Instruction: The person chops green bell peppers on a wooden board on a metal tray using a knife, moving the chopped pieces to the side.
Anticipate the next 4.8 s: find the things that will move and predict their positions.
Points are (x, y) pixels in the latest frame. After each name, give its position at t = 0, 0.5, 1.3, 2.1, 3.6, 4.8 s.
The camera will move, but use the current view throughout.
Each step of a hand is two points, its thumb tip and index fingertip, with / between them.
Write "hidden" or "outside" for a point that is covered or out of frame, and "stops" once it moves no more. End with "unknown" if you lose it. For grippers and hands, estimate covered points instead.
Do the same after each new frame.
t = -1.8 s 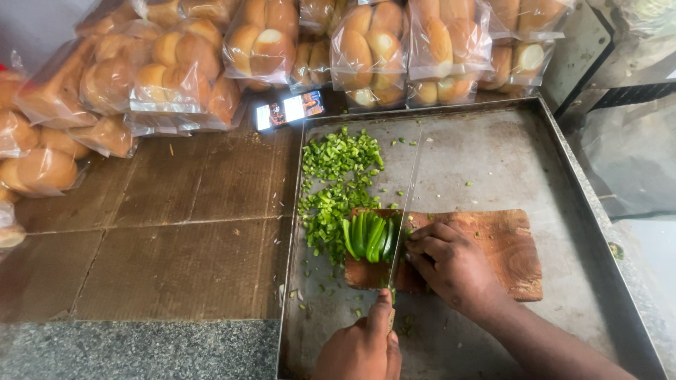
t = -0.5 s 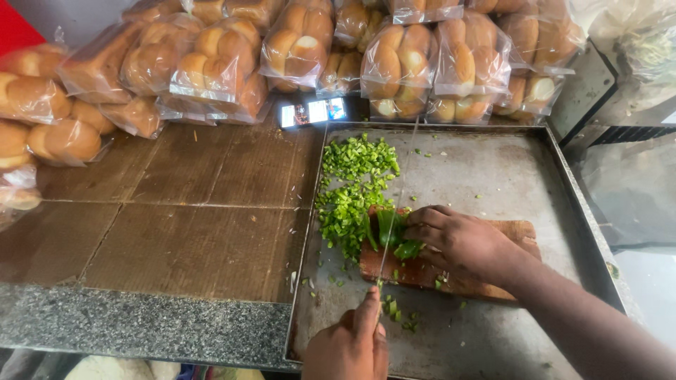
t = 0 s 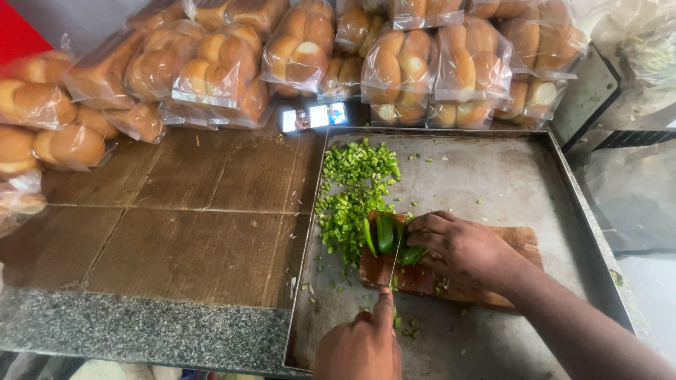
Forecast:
long knife with wooden handle: (398, 248) (385, 233) (375, 216) (349, 217) (328, 229) (340, 226)
bunch of green pepper strips: (412, 252) (408, 255) (416, 252) (421, 251) (482, 250) (482, 250)
bunch of green pepper pieces: (382, 232) (382, 232) (382, 232) (382, 232) (381, 235) (397, 237)
left hand: (389, 335)/(379, 287) (377, 335)/(367, 291) (372, 342)/(355, 311) (362, 331)/(343, 303) (351, 328)/(329, 300) (357, 329)/(339, 298)
right hand: (426, 262)/(409, 240) (426, 268)/(394, 241) (427, 280)/(401, 217) (446, 269)/(417, 236) (395, 253)/(380, 247) (403, 250)/(379, 214)

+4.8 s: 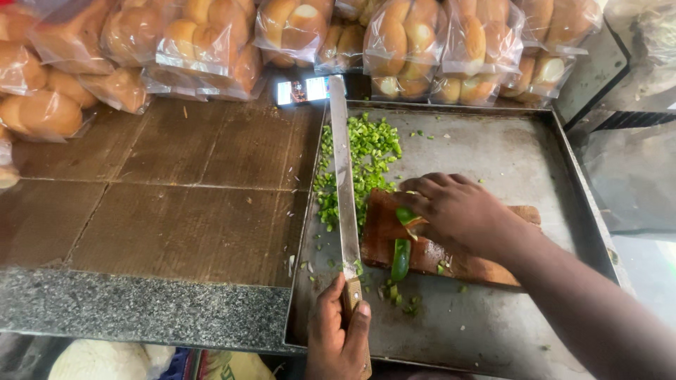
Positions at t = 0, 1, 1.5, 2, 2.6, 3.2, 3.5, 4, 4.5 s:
long knife with wooden handle: (346, 206) (390, 236) (392, 233) (344, 210) (338, 209) (350, 213) (354, 214) (365, 221) (370, 229)
bunch of green pepper pieces: (407, 217) (421, 211) (421, 211) (406, 218) (391, 247) (401, 213) (396, 218) (388, 218) (386, 216)
left hand: (364, 309)/(344, 279) (379, 336)/(369, 296) (387, 328)/(377, 284) (361, 315)/(343, 282) (352, 310)/(334, 278) (360, 312)/(341, 280) (360, 314)/(343, 281) (364, 316)/(349, 281) (347, 322)/(344, 269)
right hand: (413, 231)/(389, 193) (402, 258)/(396, 247) (405, 260)/(401, 247) (424, 223)/(397, 189) (405, 267)/(362, 231) (398, 230)/(400, 190) (397, 240)/(400, 208) (394, 235)/(394, 216) (403, 235)/(395, 218)

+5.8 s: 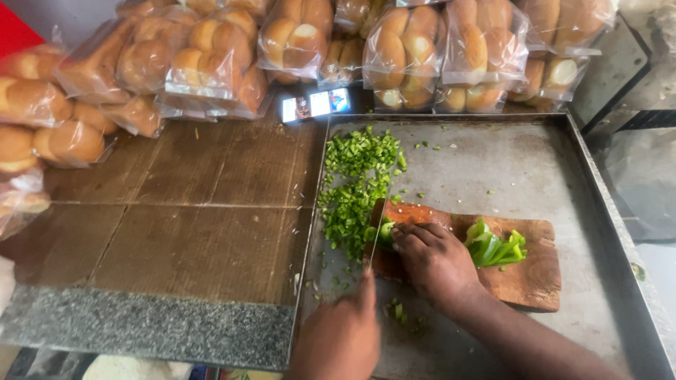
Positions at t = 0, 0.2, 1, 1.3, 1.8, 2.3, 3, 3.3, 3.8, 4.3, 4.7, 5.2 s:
long knife with wooden handle: (379, 224) (380, 210) (386, 237) (383, 224) (385, 230) (388, 236) (395, 233) (397, 213) (400, 214) (399, 223) (403, 217) (407, 210)
left hand: (372, 326)/(361, 276) (370, 289)/(362, 249) (363, 337)/(361, 295) (369, 305)/(367, 255) (377, 327)/(372, 274) (374, 322)/(371, 276) (382, 326)/(378, 277) (389, 291)/(381, 247) (391, 306)/(381, 258) (392, 319)/(381, 272) (392, 310)/(382, 264) (397, 301)/(386, 258)
right hand: (406, 254)/(396, 235) (406, 265)/(397, 235) (406, 259)/(399, 244) (410, 265)/(397, 240) (411, 261)/(400, 243) (410, 258)/(404, 243) (415, 262)/(404, 240) (422, 264)/(405, 237) (416, 255)/(412, 247) (418, 255)/(412, 242) (428, 262)/(412, 243) (429, 261)/(418, 249)

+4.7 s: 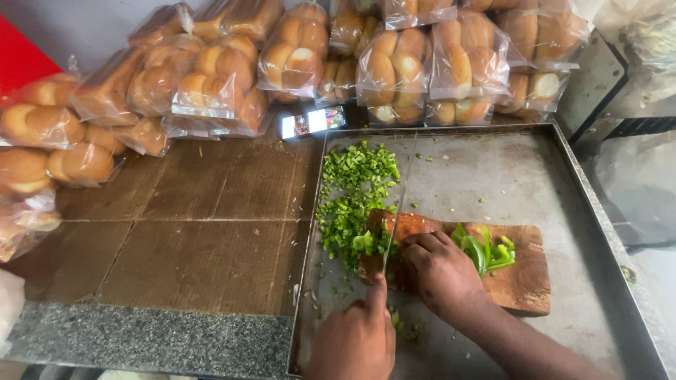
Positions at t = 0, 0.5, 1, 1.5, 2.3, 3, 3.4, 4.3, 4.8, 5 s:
long knife with wooden handle: (394, 227) (397, 220) (399, 222) (400, 222) (397, 233) (400, 232) (406, 222) (357, 226) (379, 237) (382, 236)
bunch of green pepper strips: (484, 250) (484, 250) (484, 250) (484, 250) (484, 250) (484, 250) (484, 250) (473, 260) (477, 256) (468, 258)
bunch of green pepper pieces: (373, 243) (375, 244) (372, 244) (374, 243) (376, 245) (378, 246) (380, 245) (340, 241) hidden hidden
left hand: (386, 318)/(376, 273) (390, 308)/(379, 267) (389, 299)/(380, 265) (395, 303)/(385, 263) (391, 313)/(382, 272) (392, 313)/(384, 277) (399, 299)/(391, 267) (355, 297)/(344, 265) (373, 322)/(364, 282) (376, 321)/(367, 281)
right hand: (420, 270)/(405, 252) (421, 269)/(411, 258) (424, 270)/(405, 253) (416, 265)/(407, 255) (421, 267)/(409, 257) (412, 263)/(411, 257) (413, 265)/(413, 257) (490, 295)/(434, 245) (493, 284)/(483, 233) (475, 285)/(457, 223)

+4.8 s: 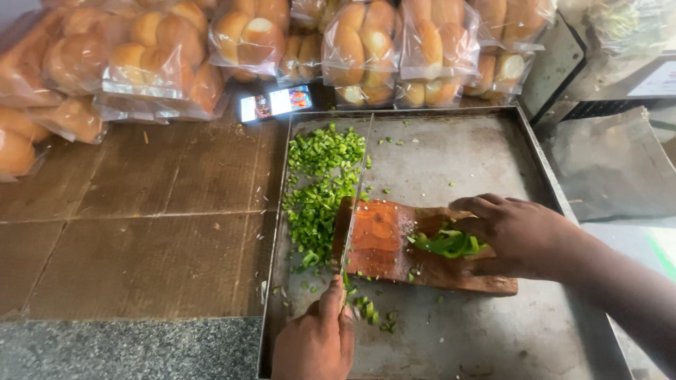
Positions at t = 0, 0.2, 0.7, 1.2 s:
bunch of green pepper strips: (450, 243) (442, 246) (452, 240) (439, 231)
right hand: (465, 270)/(454, 220) (448, 273)/(430, 211) (458, 263)/(438, 222) (452, 254)/(440, 216)

